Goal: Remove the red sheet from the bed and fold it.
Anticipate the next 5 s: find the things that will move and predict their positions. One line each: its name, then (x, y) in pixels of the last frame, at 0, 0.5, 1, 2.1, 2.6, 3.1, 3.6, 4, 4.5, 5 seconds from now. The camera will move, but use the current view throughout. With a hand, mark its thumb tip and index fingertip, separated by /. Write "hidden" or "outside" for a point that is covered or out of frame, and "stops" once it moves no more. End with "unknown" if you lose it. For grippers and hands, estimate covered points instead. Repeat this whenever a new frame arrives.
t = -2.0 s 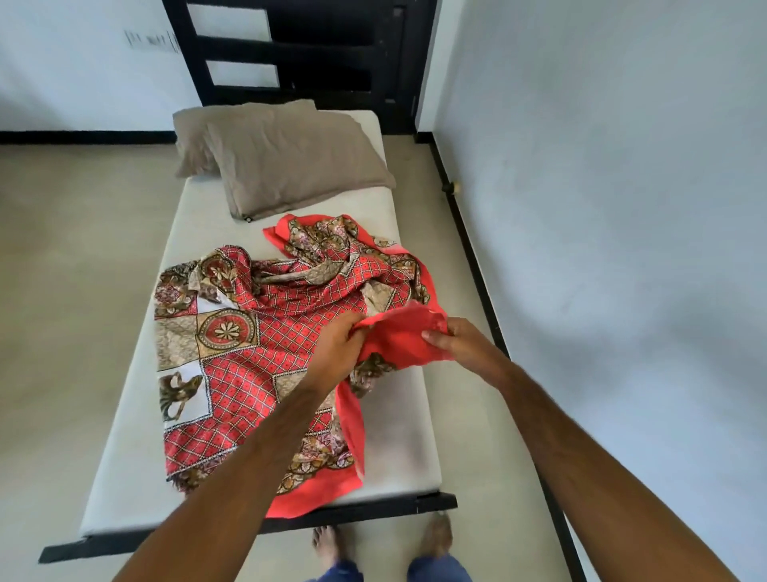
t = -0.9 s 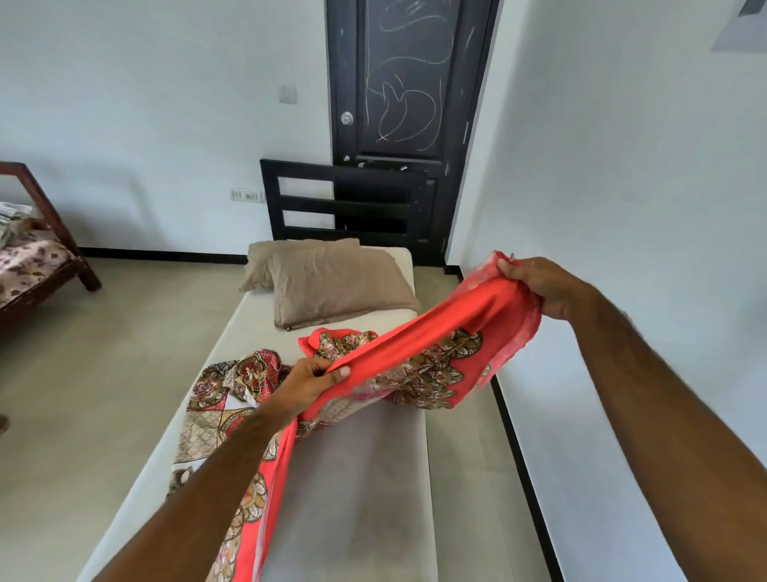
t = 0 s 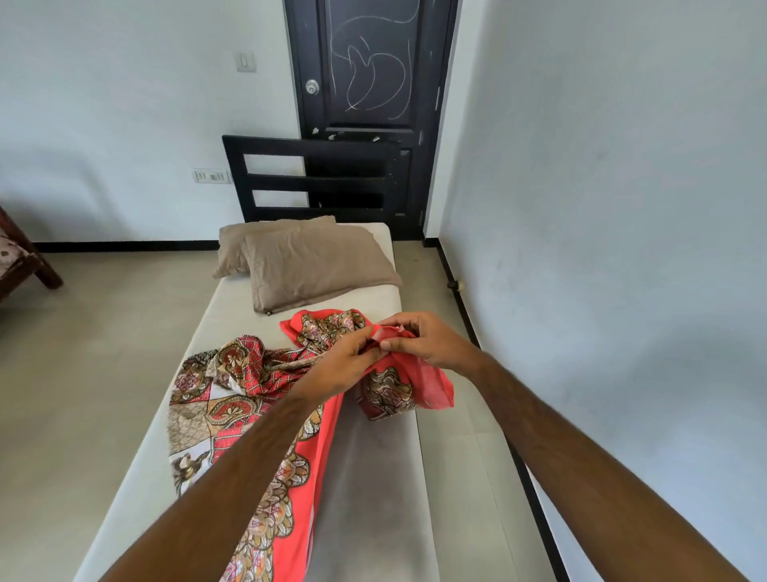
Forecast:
red patterned sheet: (294, 378) (296, 422) (302, 431) (327, 413) (326, 421) (339, 394) (334, 398) (326, 403) (342, 385) (345, 398)
left hand: (389, 352)/(396, 339) (360, 350)/(358, 329) (334, 367)/(340, 366) (362, 331)/(358, 336) (371, 349)/(373, 333) (300, 390)/(312, 385) (334, 333)/(343, 337) (358, 335)/(373, 329) (296, 370)/(303, 360) (272, 345)/(272, 336)
right hand: (383, 347)/(374, 329) (374, 340)/(373, 343) (378, 323)/(380, 324) (395, 319)/(399, 293) (381, 337)/(381, 333) (447, 291)/(451, 287) (438, 310)/(443, 297) (369, 345)/(368, 341) (437, 309)/(440, 311) (472, 345)/(476, 349)

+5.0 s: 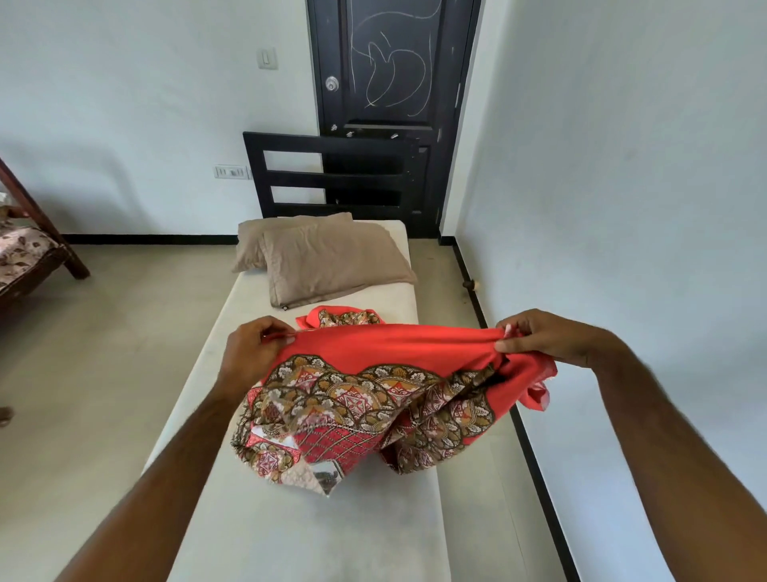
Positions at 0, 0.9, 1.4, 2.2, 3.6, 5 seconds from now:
red patterned sheet: (366, 396) (346, 411) (346, 411) (364, 414) (367, 415) (369, 409)
left hand: (294, 341)/(294, 332) (389, 346)/(388, 342) (375, 339)/(372, 327) (404, 355)/(407, 348) (421, 345)/(410, 336) (417, 339)/(424, 325)
right hand: (495, 348)/(499, 352) (380, 369)/(378, 356) (411, 333)/(416, 322) (414, 343)/(422, 320) (428, 344)/(419, 344) (437, 350)/(417, 331)

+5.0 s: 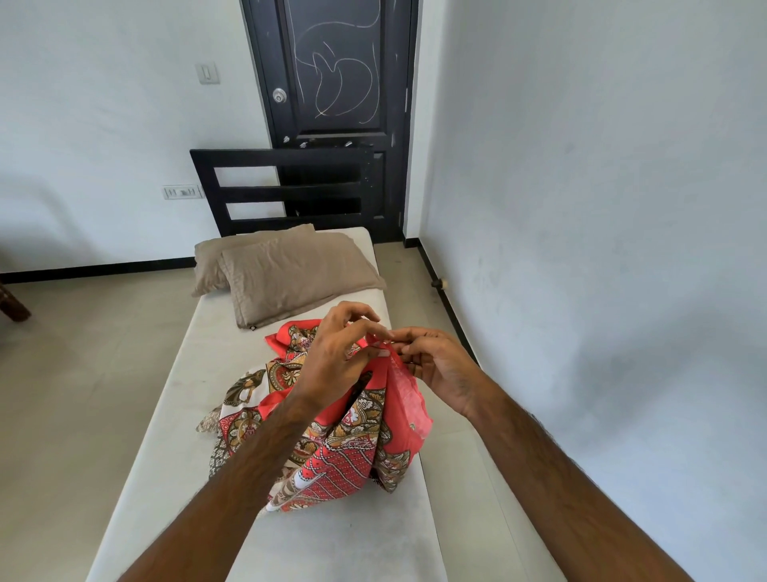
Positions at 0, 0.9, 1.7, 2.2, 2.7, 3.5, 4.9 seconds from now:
left hand: (384, 348)/(388, 333) (380, 343)/(378, 342) (379, 344)/(376, 317) (379, 344)/(387, 322) (377, 344)/(378, 317) (385, 353)/(388, 329) (389, 350)/(387, 328)
right hand: (404, 357)/(382, 340) (380, 332)/(376, 338) (386, 330)/(382, 330) (390, 334)/(386, 324) (386, 345)/(381, 329) (392, 345)/(390, 325) (389, 333)/(382, 337)

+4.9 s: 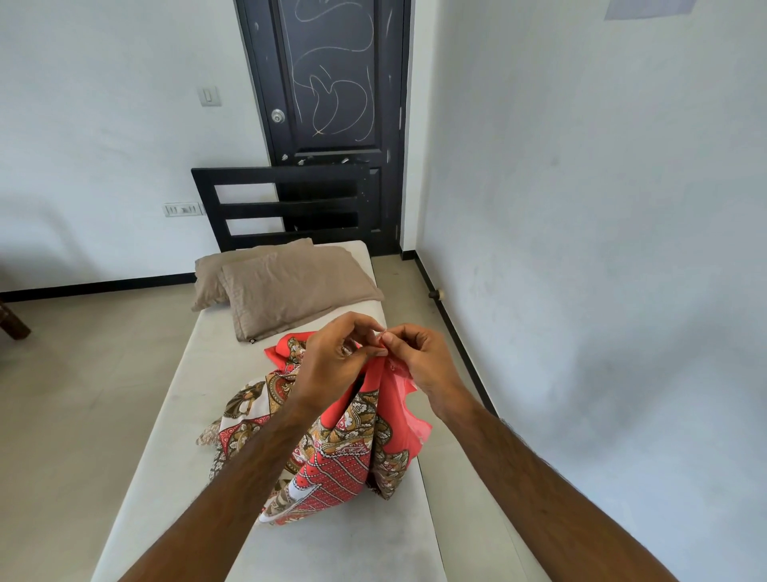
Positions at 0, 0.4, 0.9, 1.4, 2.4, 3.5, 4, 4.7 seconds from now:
red patterned sheet: (339, 432) (339, 437) (336, 431) (328, 396) (361, 412) (343, 308) (341, 203) (315, 216)
left hand: (384, 352)/(381, 331) (384, 347)/(379, 323) (390, 325)/(396, 321) (423, 408)/(411, 369) (343, 437)/(348, 429) (172, 186)/(165, 154) outside outside
right hand: (384, 336)/(377, 340) (388, 343)/(377, 345) (407, 333)/(407, 328) (478, 303)/(481, 306) (524, 307)/(520, 304) (531, 184)/(528, 181) (538, 12)/(538, 5) (532, 22)/(538, 15)

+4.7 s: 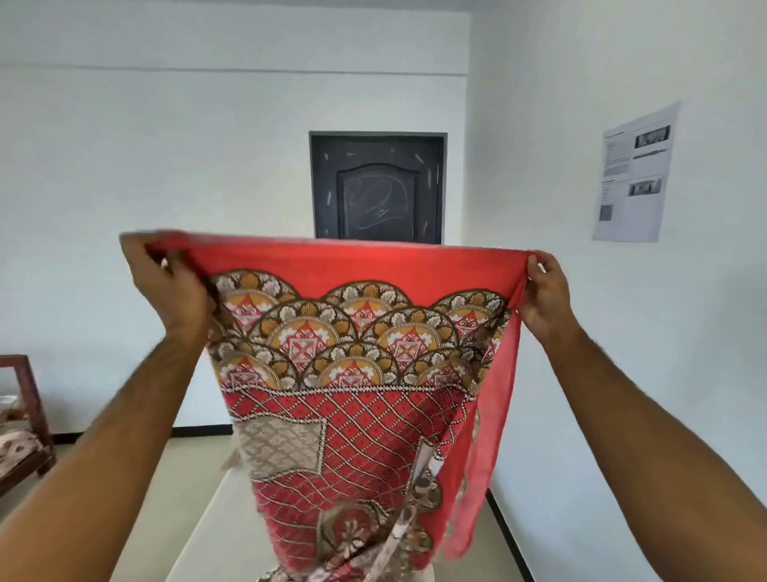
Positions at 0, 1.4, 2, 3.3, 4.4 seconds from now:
red patterned sheet: (360, 402) outside outside outside outside
left hand: (174, 260)/(172, 246) (253, 463)/(256, 442) outside (289, 521)/(298, 492) (285, 516)/(301, 486)
right hand: (525, 263)/(528, 260) (531, 484)/(532, 478) outside outside outside

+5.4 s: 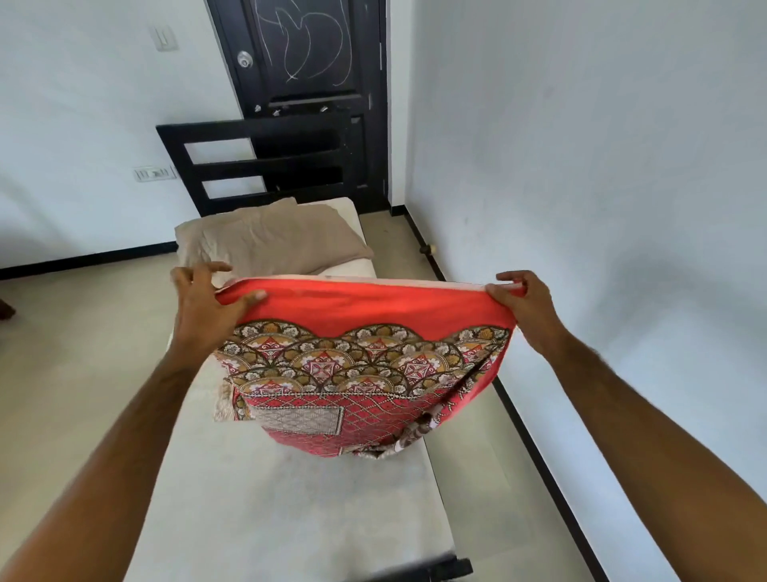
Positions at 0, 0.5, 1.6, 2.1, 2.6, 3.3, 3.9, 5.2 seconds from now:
red patterned sheet: (354, 372) (350, 384) (331, 318) (333, 199) outside outside outside (568, 210)
left hand: (270, 295)/(236, 268) (229, 336)/(228, 302) (338, 168)/(349, 173) outside outside unknown
right hand: (484, 290)/(495, 280) (461, 327)/(465, 310) (363, 264)/(364, 234) (367, 90)/(367, 75) outside unknown

